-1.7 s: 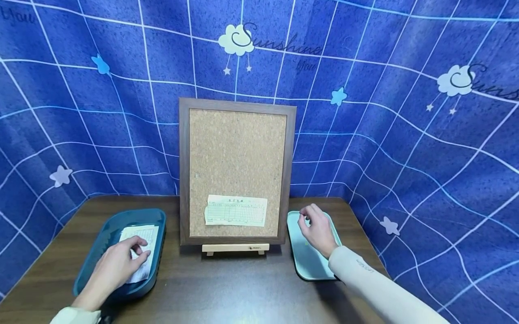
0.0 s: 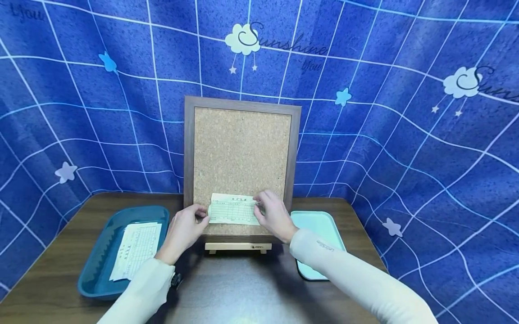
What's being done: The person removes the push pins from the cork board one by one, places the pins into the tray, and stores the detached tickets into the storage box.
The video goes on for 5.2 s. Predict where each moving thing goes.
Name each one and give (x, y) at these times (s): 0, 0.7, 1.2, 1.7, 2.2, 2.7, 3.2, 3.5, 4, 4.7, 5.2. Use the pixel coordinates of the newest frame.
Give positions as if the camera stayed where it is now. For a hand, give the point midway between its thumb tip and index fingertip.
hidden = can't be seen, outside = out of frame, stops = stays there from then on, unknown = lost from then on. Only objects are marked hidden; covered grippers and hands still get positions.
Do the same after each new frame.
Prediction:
pale green paper ticket: (239, 210) (239, 210) (239, 211) (239, 211) (240, 211) (239, 211) (240, 211) (239, 211) (235, 210) (218, 209) (206, 208)
small clear push pin: (241, 200) hidden hidden (239, 199) (238, 200) (239, 199) (239, 199) (239, 200) (245, 202) (263, 208) (275, 208)
left hand: (202, 214) (207, 213) (207, 213) (207, 213) (207, 213) (207, 213) (208, 213) (208, 212) (202, 212) (184, 212) (170, 212)
right hand: (250, 203) (235, 200) (233, 199) (232, 199) (232, 201) (233, 201) (233, 201) (235, 202) (241, 204) (259, 208) (270, 209)

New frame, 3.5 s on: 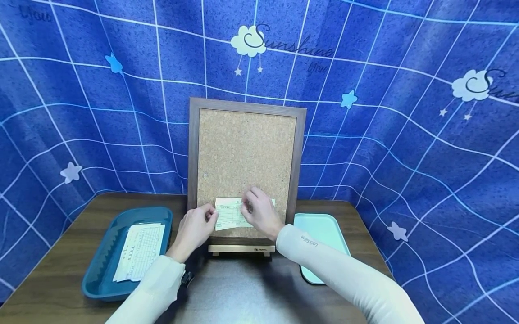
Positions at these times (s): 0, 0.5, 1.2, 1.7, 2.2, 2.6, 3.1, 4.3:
pale green paper ticket: (243, 213) (239, 213) (222, 211) (210, 210) (188, 208) (170, 216) (146, 226) (125, 243)
small clear push pin: (243, 202) (249, 204) (267, 210) (279, 211) (289, 212) (297, 215) (307, 219) (318, 243)
left hand: (211, 214) (206, 214) (188, 213) (174, 213) (149, 212) (130, 219) (105, 234) (103, 255)
right hand: (239, 205) (245, 206) (263, 211) (274, 212) (285, 213) (293, 216) (302, 220) (314, 244)

